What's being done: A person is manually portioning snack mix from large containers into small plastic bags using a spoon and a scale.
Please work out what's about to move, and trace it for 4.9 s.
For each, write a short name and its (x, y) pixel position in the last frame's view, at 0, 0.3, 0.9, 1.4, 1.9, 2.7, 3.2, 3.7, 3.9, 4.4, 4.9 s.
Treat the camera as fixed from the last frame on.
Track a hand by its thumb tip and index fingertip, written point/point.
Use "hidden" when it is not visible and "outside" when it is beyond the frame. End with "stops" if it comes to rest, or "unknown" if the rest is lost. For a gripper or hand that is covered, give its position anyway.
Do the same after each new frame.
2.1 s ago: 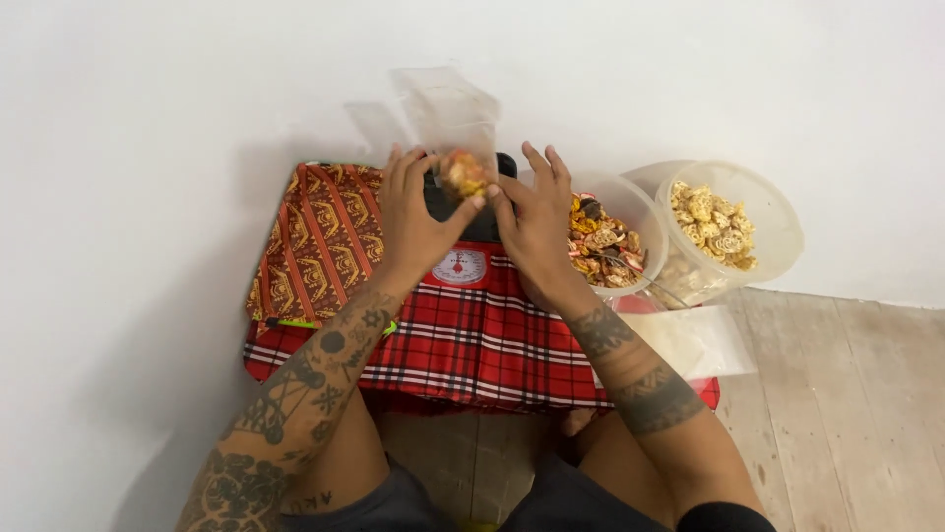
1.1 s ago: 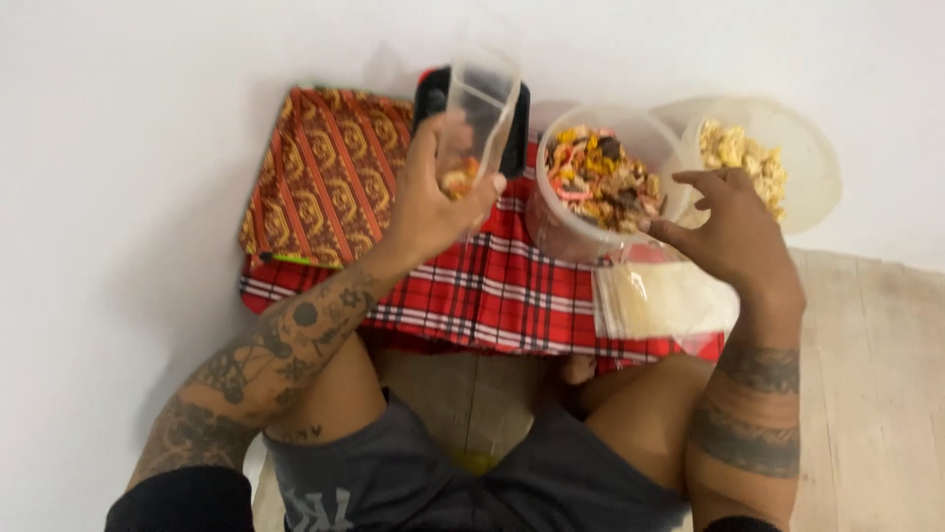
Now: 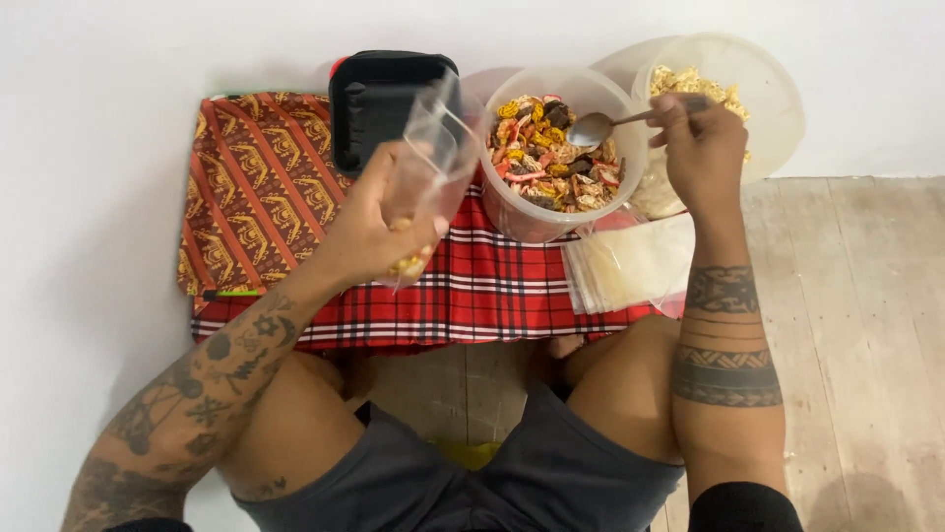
clear plastic bag with snack mix: (430, 180) (459, 218) (454, 219) (456, 230) (456, 232) (455, 232) (450, 227) (444, 217) (445, 213) (432, 219) (436, 220)
metal spoon: (628, 120) (611, 133) (586, 120) (591, 113) (616, 101) (618, 121) (520, 179) (484, 195) (499, 168) (552, 128) (609, 121)
left hand: (436, 223)/(430, 154) (461, 261)/(464, 182) (462, 248)/(467, 188) (467, 256)/(475, 193) (474, 257)/(467, 205) (473, 257)/(458, 206) (484, 249)/(460, 204) (471, 248)/(460, 190) (468, 245)/(460, 184) (454, 237)/(441, 189) (457, 237)/(446, 190)
right hand: (663, 99)/(653, 109) (646, 112)/(629, 122) (603, 105)/(593, 118) (621, 96)/(607, 102) (651, 78)/(637, 85) (664, 97)/(644, 105) (542, 160)/(533, 165) (493, 193)/(488, 189) (537, 140)/(535, 135) (640, 89)/(629, 101) (664, 85)/(657, 88)

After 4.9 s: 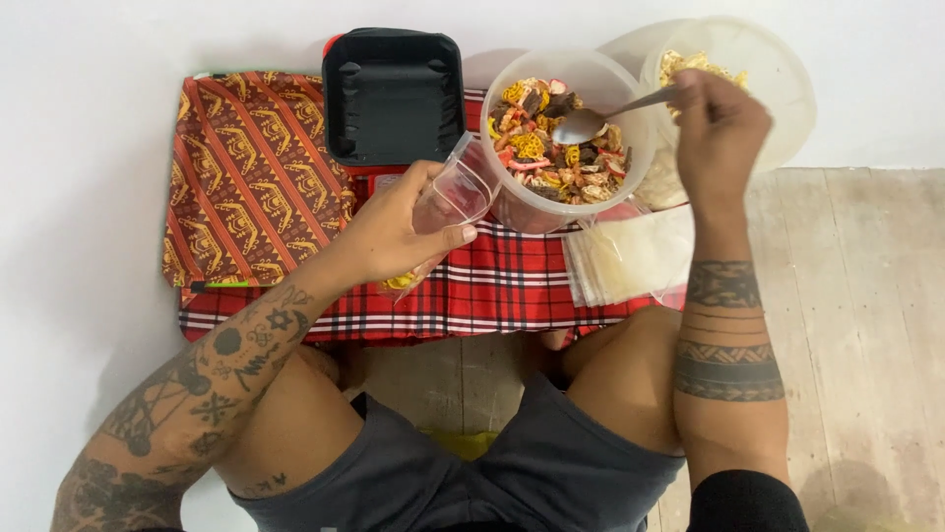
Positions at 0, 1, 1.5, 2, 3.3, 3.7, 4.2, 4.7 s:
metal spoon: (623, 109) (616, 111) (520, 168) (482, 201) (588, 96) (662, 89) (621, 98) (609, 111)
left hand: (466, 230)/(454, 180) (471, 244)/(451, 182) (481, 247)/(456, 192) (476, 249)/(458, 195) (455, 240)/(436, 178) (460, 244)/(438, 180) stops
right hand: (682, 73)/(674, 76) (691, 85)/(665, 87) (580, 130)/(564, 144) (492, 202)/(491, 203) (687, 61)/(676, 69) (739, 68)/(721, 65) (656, 70)/(656, 70) (658, 86)/(641, 98)

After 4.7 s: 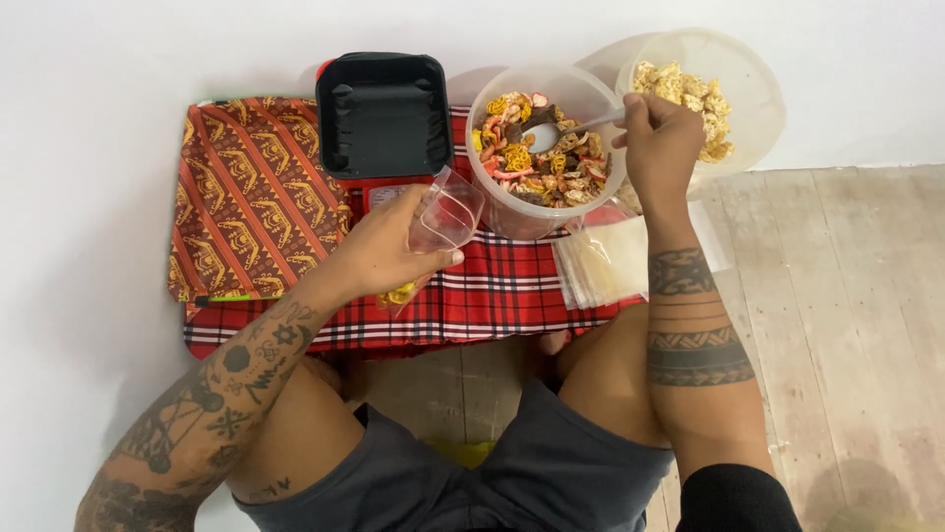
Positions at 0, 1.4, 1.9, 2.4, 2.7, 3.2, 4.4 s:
metal spoon: (588, 124) (454, 208) (459, 206) (644, 110) (623, 125) (612, 119) (596, 128)
left hand: (451, 258)/(432, 202) (448, 253)/(438, 196) (453, 250)/(437, 192) (452, 249)/(433, 186) (452, 249)/(434, 188) (454, 252)/(434, 192) (453, 248)/(452, 190)
right hand: (632, 100)/(617, 111) (463, 213)/(457, 213) (471, 214)/(465, 212) (715, 71)/(705, 70) (658, 91)/(654, 95) (662, 96)/(643, 103) (641, 108)/(623, 112)

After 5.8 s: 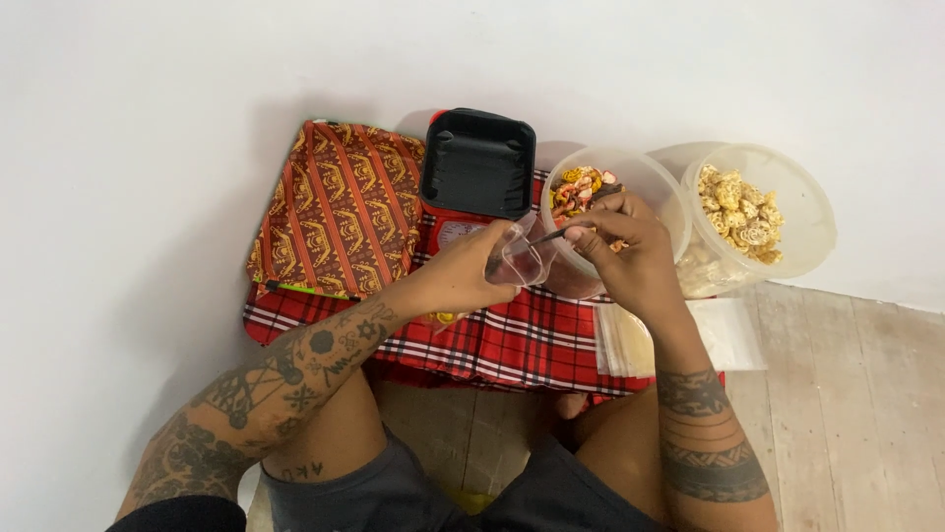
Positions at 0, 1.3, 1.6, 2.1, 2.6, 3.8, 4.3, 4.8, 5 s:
metal spoon: (545, 239) (540, 239) (529, 250) (540, 237) (680, 185) (662, 188) (661, 189) (637, 187) (654, 198)
right hand: (567, 236)/(565, 225) (556, 240)/(552, 229) (537, 254)/(532, 244) (566, 241)/(557, 228) (745, 174)/(738, 162) (713, 187)/(694, 175) (717, 184)/(701, 179) (683, 188)/(667, 179) (701, 189)/(688, 188)

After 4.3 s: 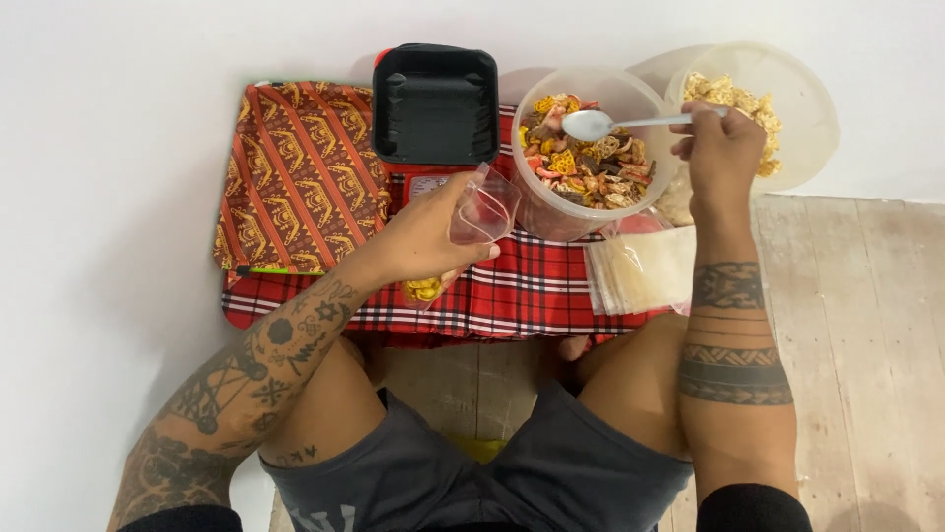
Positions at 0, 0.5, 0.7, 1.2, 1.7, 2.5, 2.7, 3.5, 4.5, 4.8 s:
metal spoon: (641, 123) (615, 123) (635, 134) (623, 136) (504, 189) (679, 105) (617, 131) (636, 119) (659, 109) (613, 122)
left hand: (488, 250)/(482, 177) (486, 254)/(478, 178) (486, 254)/(479, 180) (493, 255)/(479, 188) (463, 250)/(471, 176) (465, 251)/(472, 181) (472, 255)/(476, 182) (477, 255)/(475, 183) (471, 254)/(480, 170) (468, 256)/(480, 178)
right hand: (702, 110)/(685, 107) (665, 119)/(646, 110) (685, 118)/(671, 118) (691, 111)/(674, 108) (525, 182)/(518, 164) (745, 85)/(737, 73) (634, 124)/(623, 119) (683, 104)/(666, 109) (704, 88)/(692, 92) (637, 111)/(629, 110)

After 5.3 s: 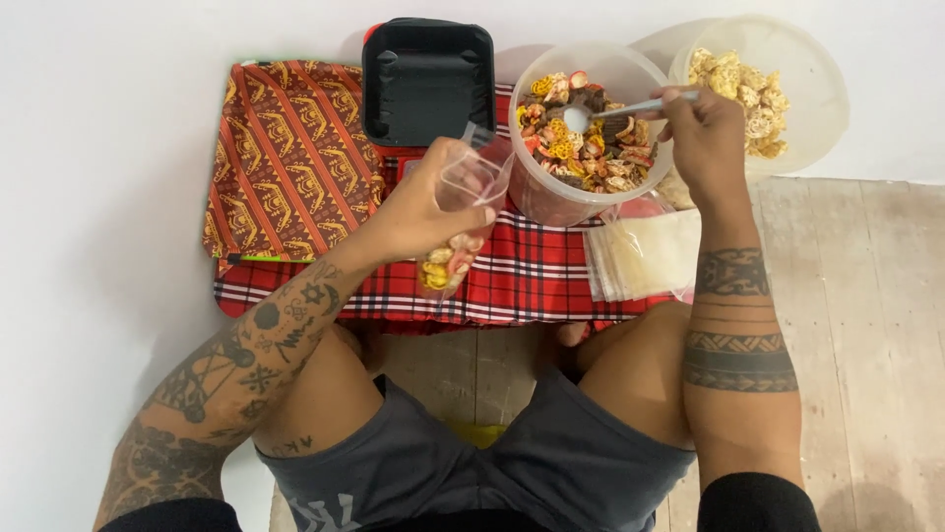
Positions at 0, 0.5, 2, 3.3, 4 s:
metal spoon: (628, 109) (648, 96) (615, 122) (646, 121) (500, 181)
left hand: (490, 214)/(475, 161) (489, 230)/(485, 163) (474, 228)/(486, 154) (493, 231)/(486, 165) (479, 242)/(475, 162)
right hand: (670, 94)/(652, 94) (718, 77)/(693, 77) (670, 93)/(655, 93) (707, 93)/(687, 101) (512, 175)/(505, 171)

